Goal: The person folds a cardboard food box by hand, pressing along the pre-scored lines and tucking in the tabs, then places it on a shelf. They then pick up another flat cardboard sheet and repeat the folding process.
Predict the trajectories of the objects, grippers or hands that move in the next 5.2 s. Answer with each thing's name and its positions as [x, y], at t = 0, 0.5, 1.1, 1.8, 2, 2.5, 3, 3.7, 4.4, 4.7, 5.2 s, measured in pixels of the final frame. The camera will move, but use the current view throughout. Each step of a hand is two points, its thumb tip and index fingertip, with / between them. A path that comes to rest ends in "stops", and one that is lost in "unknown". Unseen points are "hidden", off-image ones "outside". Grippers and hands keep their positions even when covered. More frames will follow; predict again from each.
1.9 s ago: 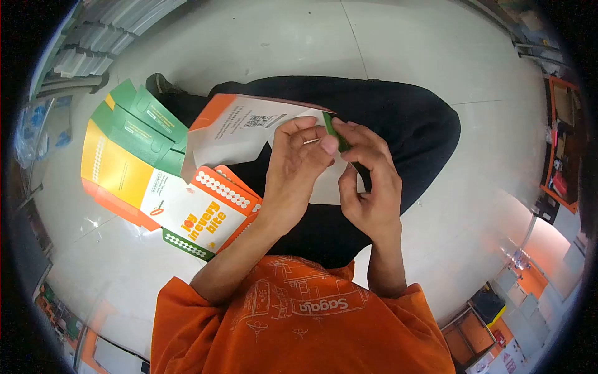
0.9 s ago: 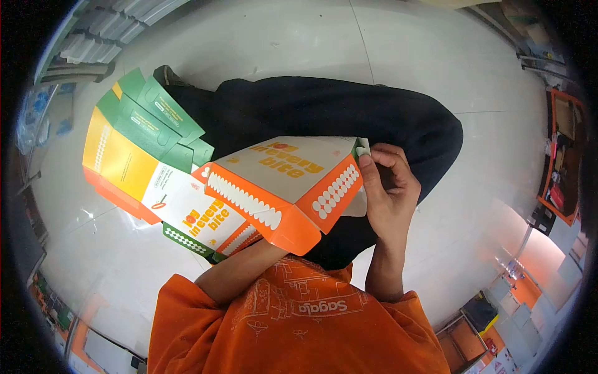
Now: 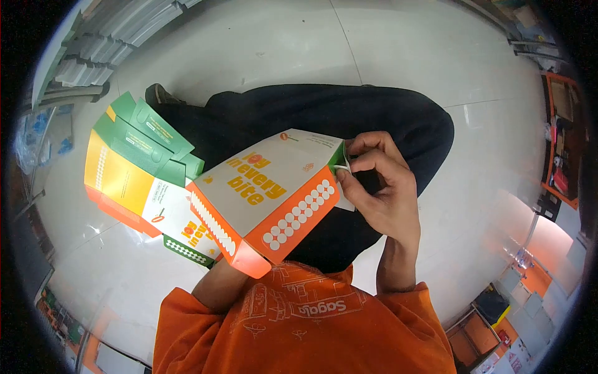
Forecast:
folded printed cardboard food box: [273, 187] [280, 191] [303, 156] [267, 146] [261, 136] [260, 132] [263, 141] [257, 161] [268, 132] [278, 139] [272, 127]
left hand: [312, 188]/[311, 175] [303, 194]/[303, 179] [318, 178]/[321, 153] [280, 157]/[282, 128] [274, 159]/[279, 130] [300, 161]/[297, 138] [301, 172]/[307, 163] [291, 182]/[294, 165] [305, 186]/[311, 156] [314, 194]/[324, 162] [271, 141]/[293, 124]
right hand: [340, 175]/[348, 166] [339, 179]/[341, 168] [351, 168]/[360, 126] [323, 171]/[329, 139] [320, 167]/[323, 151] [317, 165]/[328, 159] [315, 174]/[327, 169] [322, 197]/[333, 188] [317, 180]/[324, 172] [328, 180]/[356, 164] [352, 185]/[363, 182]

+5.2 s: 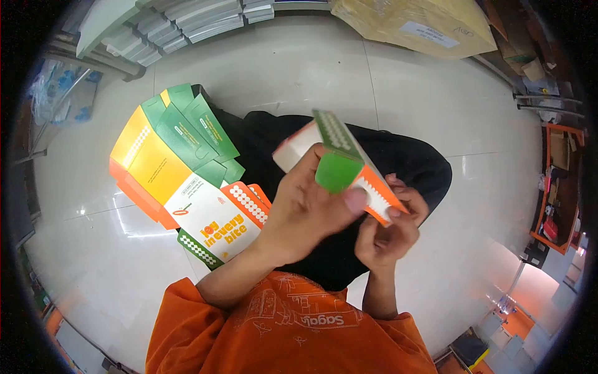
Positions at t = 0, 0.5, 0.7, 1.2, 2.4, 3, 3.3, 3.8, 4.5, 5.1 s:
folded printed cardboard food box: [332, 154] [344, 169] [337, 171] [335, 171] [326, 174] [320, 169] [317, 166] [319, 161] [346, 149] [356, 151]
left hand: [345, 164]/[354, 156] [369, 231]/[360, 233] [364, 225]/[353, 231] [359, 223]/[354, 228] [356, 229]/[358, 225] [352, 227]/[357, 220] [352, 220]/[357, 211] [354, 212]/[360, 206] [304, 196]/[306, 174] [330, 199]/[333, 186]
right hand: [374, 209]/[388, 205] [391, 209]/[389, 203] [384, 216]/[381, 216] [366, 226]/[368, 231] [364, 229]/[368, 233] [365, 225]/[372, 229] [362, 221]/[369, 226] [359, 221]/[366, 213] [370, 213]/[377, 184] [355, 208]/[358, 200]

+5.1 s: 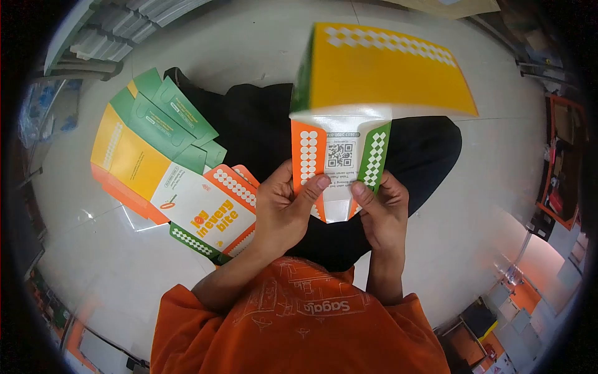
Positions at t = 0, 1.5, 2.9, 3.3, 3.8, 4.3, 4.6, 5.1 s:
right hand: [355, 184]/[358, 173] [402, 41]/[395, 25] unknown

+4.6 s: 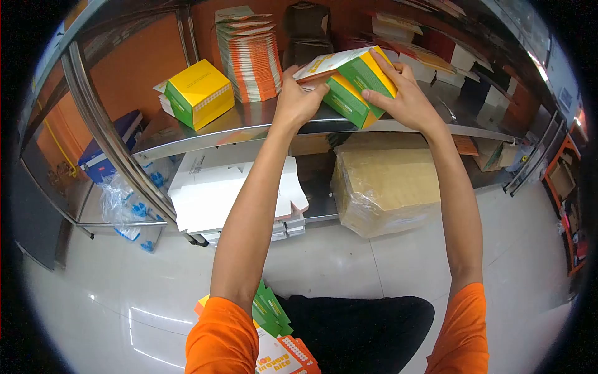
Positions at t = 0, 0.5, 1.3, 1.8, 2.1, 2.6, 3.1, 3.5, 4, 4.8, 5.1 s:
flat printed cardboard box sheet: [262, 333] [262, 333] [262, 333] [262, 333] [262, 333] [262, 333] [246, 339] [242, 337] [242, 332] [235, 334] [240, 333]
nested stack of folded food boxes: [338, 97] [337, 94] [332, 81] [331, 81] [340, 79] stops
left hand: [325, 84]/[295, 69] [325, 78]/[295, 75] [340, 82]/[341, 76] [340, 94]/[347, 77] [351, 208]/[368, 182] outside [248, 361]/[225, 347] [240, 361]/[220, 350] [226, 352]/[228, 344] outside/[240, 343] [235, 370]/[242, 347]
right hand: [366, 94]/[372, 52] [347, 87]/[357, 41] [353, 91]/[371, 53] [348, 98]/[360, 59] [368, 111]/[395, 76] [374, 298]/[368, 301] [285, 361]/[293, 339] [291, 355]/[292, 339] [288, 341]/[291, 325] [269, 358]/[273, 327] [276, 353]/[278, 327]

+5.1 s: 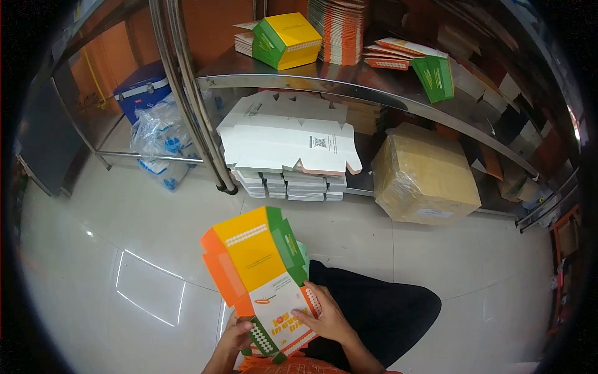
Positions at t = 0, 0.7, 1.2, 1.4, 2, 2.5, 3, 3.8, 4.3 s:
flat printed cardboard box sheet: [267, 280] [255, 292] [261, 291] [259, 292] [272, 287] [338, 260] [336, 274] [348, 266] [357, 256]
left hand: [248, 322]/[259, 299] [242, 322]/[256, 310] [229, 303]/[254, 297] [231, 302]/[250, 295] [223, 294]/[224, 281] [327, 282]/[292, 243] [324, 280]/[326, 272] [324, 284]/[314, 269] [346, 293]/[335, 275]
right hand: [297, 310]/[305, 282] [280, 298]/[290, 265] [294, 289]/[300, 265] [294, 292]/[300, 269] [310, 281]/[310, 276] [372, 264]/[368, 253] [356, 272]/[362, 258] [355, 282]/[353, 277] [367, 268]/[364, 259]

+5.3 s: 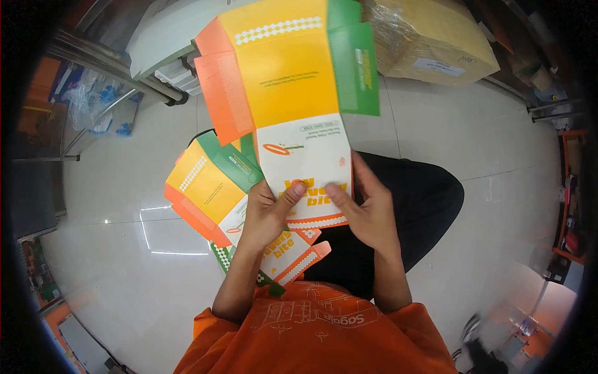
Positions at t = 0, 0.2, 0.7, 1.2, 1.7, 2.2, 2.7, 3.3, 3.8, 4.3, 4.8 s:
flat printed cardboard box sheet: [297, 120] [305, 122] [311, 119] [381, 79] [364, 78] [322, 70] [326, 80] [330, 103] [325, 122] [323, 128] [341, 125]
left hand: [302, 181]/[301, 170] [306, 183]/[307, 171] [299, 179]/[297, 171] [304, 192]/[279, 158] [304, 186]/[309, 186] [303, 178]/[309, 175] [307, 181]/[306, 167] [308, 192]/[286, 162] [323, 197]/[322, 168] [362, 164]/[363, 143] [383, 212]/[390, 191]
right hand: [333, 183]/[346, 147] [328, 187]/[332, 163] [339, 180]/[333, 173] [364, 162]/[359, 154] [356, 165]/[354, 151] [346, 175]/[339, 162] [353, 171]/[343, 160] [328, 197]/[348, 149] [321, 205]/[343, 153] [375, 167]/[378, 145] [415, 147]/[404, 136]

